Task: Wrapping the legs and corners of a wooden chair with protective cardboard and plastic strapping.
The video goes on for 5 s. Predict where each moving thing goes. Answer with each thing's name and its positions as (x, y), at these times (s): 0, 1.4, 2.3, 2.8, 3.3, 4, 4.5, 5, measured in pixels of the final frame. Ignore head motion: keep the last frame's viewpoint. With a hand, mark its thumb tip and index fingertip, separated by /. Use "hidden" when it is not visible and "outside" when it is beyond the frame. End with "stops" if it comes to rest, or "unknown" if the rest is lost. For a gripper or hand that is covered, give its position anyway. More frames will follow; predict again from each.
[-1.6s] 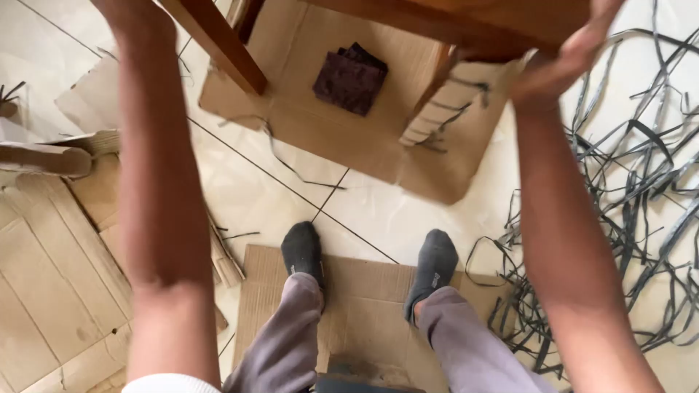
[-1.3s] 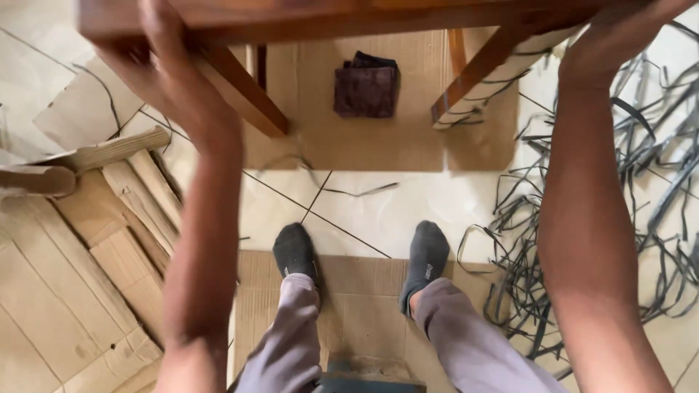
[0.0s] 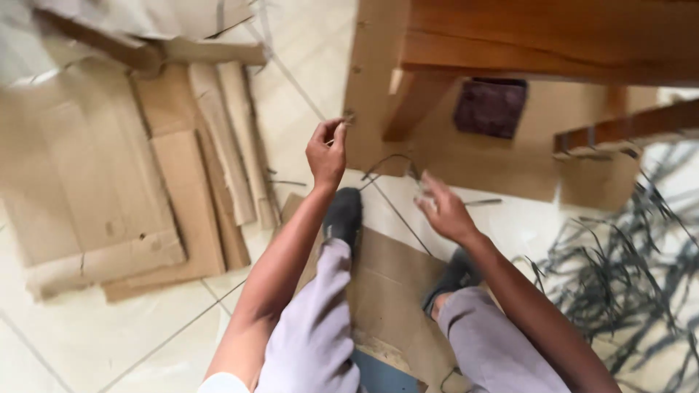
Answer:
folded cardboard strip: (222, 142) (268, 106) (365, 123) (382, 141) (410, 142) (431, 119) (429, 102) (431, 95)
left hand: (341, 129)/(341, 121) (306, 147)/(299, 127) (364, 151)/(359, 137) (350, 152)/(351, 141) (378, 152)/(354, 120) (384, 131)/(393, 129) (394, 90)/(399, 70) (454, 111)/(426, 52)
right hand: (422, 204)/(426, 177) (404, 212)/(399, 199) (442, 190)/(449, 175) (455, 196)/(456, 184) (472, 164)/(486, 149) (437, 154)/(463, 110) (429, 117)/(451, 90) (594, 123)/(601, 96)

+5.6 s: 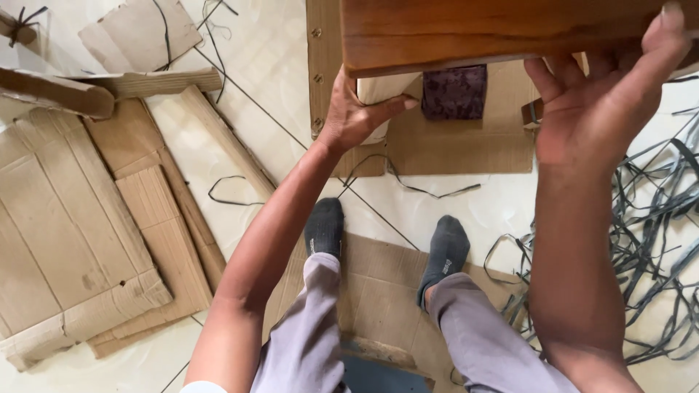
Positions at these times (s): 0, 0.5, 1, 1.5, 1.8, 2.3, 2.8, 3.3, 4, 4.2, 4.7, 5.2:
wooden chair: (502, 33) (504, 29) (513, 61) (522, 49) stops
folded cardboard strip: (382, 92) (404, 75) (437, 118) (427, 117) (427, 116) (431, 129) (436, 117) (429, 104) (430, 123) (449, 121) (461, 124) (461, 124)
dark plastic strap piece: (402, 183) (402, 183) (402, 183) (450, 192) (476, 183) (493, 116) (452, 87) (413, 58) (392, 100) (382, 106) (387, 145) (426, 157)
left hand: (411, 105)/(386, 57) (425, 89)/(400, 43) (457, 122)/(426, 79) (459, 129)/(432, 87) (459, 135)/(434, 91) (408, 102)/(423, 73) (415, 97)/(428, 80) (414, 72)/(434, 69) (409, 102)/(407, 95) (411, 108)/(409, 101) (421, 139)/(413, 134) (430, 169)/(436, 166)
right hand: (665, 44)/(624, 3) (659, 12)/outside (601, 82)/(570, 72) (437, 198)/(440, 192) (480, 158)/(483, 159) (466, 123)/(469, 124) (414, 135)/(438, 109) (420, 127)/(436, 91) (420, 131)/(448, 103) (451, 123)/(470, 101) (451, 136)/(451, 141) (431, 141)/(431, 143)

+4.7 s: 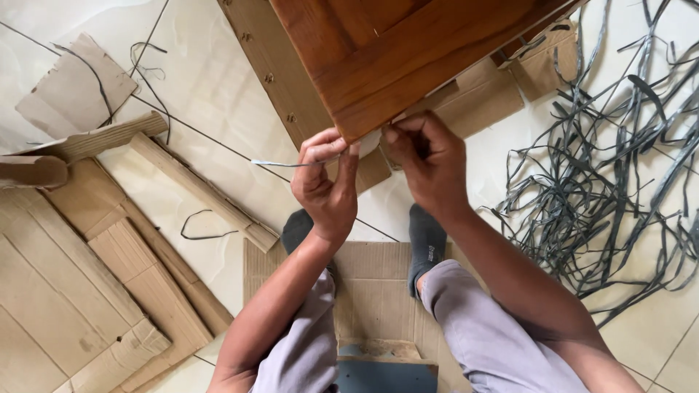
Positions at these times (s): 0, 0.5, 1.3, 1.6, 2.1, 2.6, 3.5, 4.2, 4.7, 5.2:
dark plastic strap piece: (322, 162) (368, 161) (360, 153) (358, 146) (359, 150) (358, 141) (361, 142) (354, 132) (361, 128) (354, 145)
left hand: (359, 145)/(348, 142) (375, 173)/(379, 171) (351, 162)/(348, 157) (344, 159)/(344, 159) (353, 158)/(350, 155) (358, 144)/(356, 140) (356, 156)/(355, 147) (317, 142)/(323, 142) (310, 126)/(314, 129) (341, 155)/(340, 159)
right hand: (389, 133)/(391, 138) (370, 143)/(371, 145) (365, 157)/(367, 143) (380, 158)/(376, 147) (374, 149)/(365, 141) (375, 143)/(372, 140) (373, 156)/(365, 152) (392, 132)/(388, 134) (394, 133)/(396, 136) (364, 152)/(359, 137)

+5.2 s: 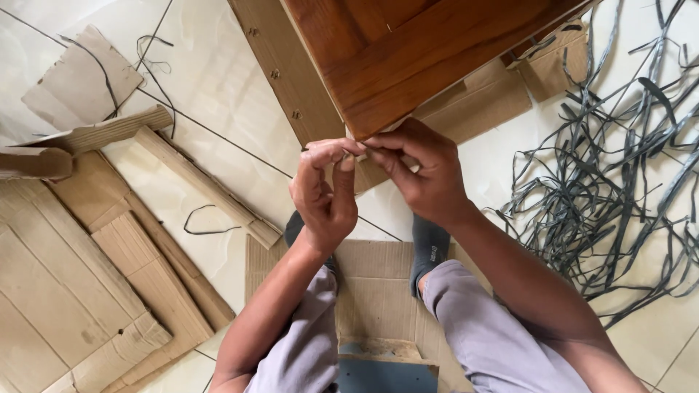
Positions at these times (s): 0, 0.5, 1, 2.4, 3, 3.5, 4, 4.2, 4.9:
dark plastic strap piece: (365, 148) (353, 138) (367, 143) (355, 142) (358, 142) (360, 137) (362, 145) (370, 147) (373, 138)
left hand: (349, 157)/(348, 162) (333, 157)/(324, 145) (367, 144)/(366, 138) (356, 139)/(357, 136) (362, 145)/(357, 135) (344, 132)/(342, 129) (346, 129)/(347, 125) (364, 140)/(345, 125) (384, 168)/(377, 179)
right hand: (372, 154)/(368, 139) (370, 148)/(366, 146) (381, 144)/(378, 141) (377, 149)/(369, 141) (374, 155)/(369, 146) (379, 146)/(379, 142) (378, 154)/(376, 155) (381, 159)/(377, 158) (393, 180)/(392, 169)

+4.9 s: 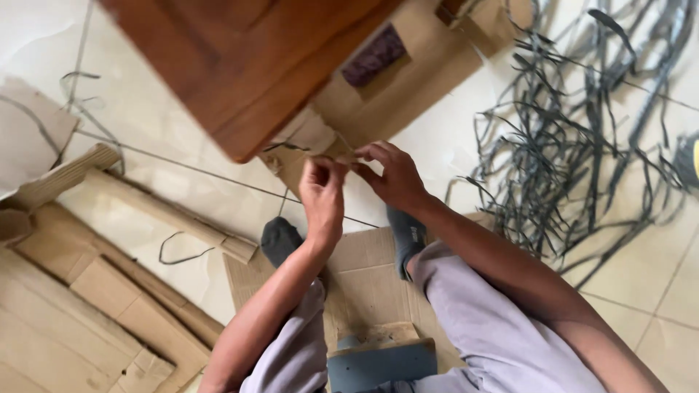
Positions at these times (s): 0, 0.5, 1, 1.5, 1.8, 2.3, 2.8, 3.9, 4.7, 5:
dark plastic strap piece: (451, 186) (438, 182) (424, 177) (386, 163) (374, 185) (363, 165) hidden (327, 150) (305, 166) (309, 171)
left hand: (342, 158)/(337, 171) (382, 197)/(381, 196) (385, 198)/(383, 193) (384, 183)/(384, 179) (372, 174)/(370, 177) (338, 168)/(338, 170) (269, 109)/(244, 87) (303, 171)/(303, 171) (323, 180)/(320, 182) (313, 180)/(303, 171)
right hand: (357, 167)/(353, 156) (448, 161)/(443, 156) (437, 165)/(441, 164) (393, 163)/(392, 163) (395, 134)/(380, 142) (389, 159)/(391, 164) (361, 83)/(366, 87) (333, 165)/(336, 165) (315, 160)/(320, 157) (314, 164)/(320, 157)

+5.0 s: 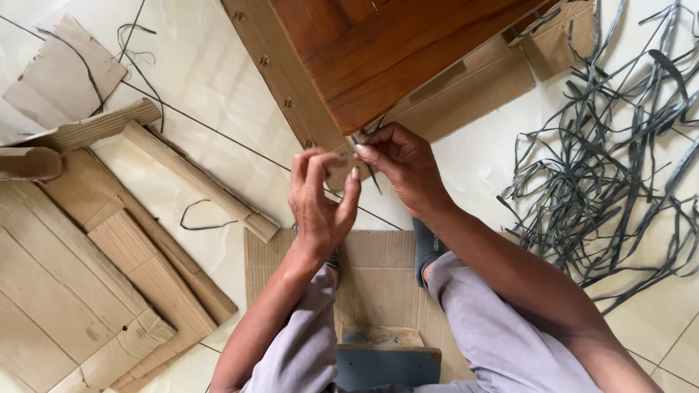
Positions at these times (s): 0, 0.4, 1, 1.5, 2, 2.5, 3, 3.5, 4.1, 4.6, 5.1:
dark plastic strap piece: (363, 156) (358, 154) (355, 158) (350, 145) (348, 136) (353, 147) (354, 127) (366, 134) (352, 143) (354, 139) (355, 132)
left hand: (356, 167)/(350, 156) (353, 162)/(353, 161) (348, 165)/(347, 166) (341, 135)/(352, 139) (350, 152)/(352, 144) (348, 150)/(344, 146) (329, 126)/(329, 127) (333, 144)/(339, 137) (340, 149)/(349, 149) (346, 132)/(350, 134) (345, 130)/(347, 136)
right hand: (358, 151)/(365, 145) (365, 157)/(369, 152) (368, 156)/(359, 149) (364, 151)/(359, 146) (366, 148)/(357, 140) (368, 153)/(362, 146) (384, 130)/(384, 132) (379, 152)/(375, 147) (362, 141)/(350, 133) (363, 144)/(354, 137) (361, 139)/(368, 135)

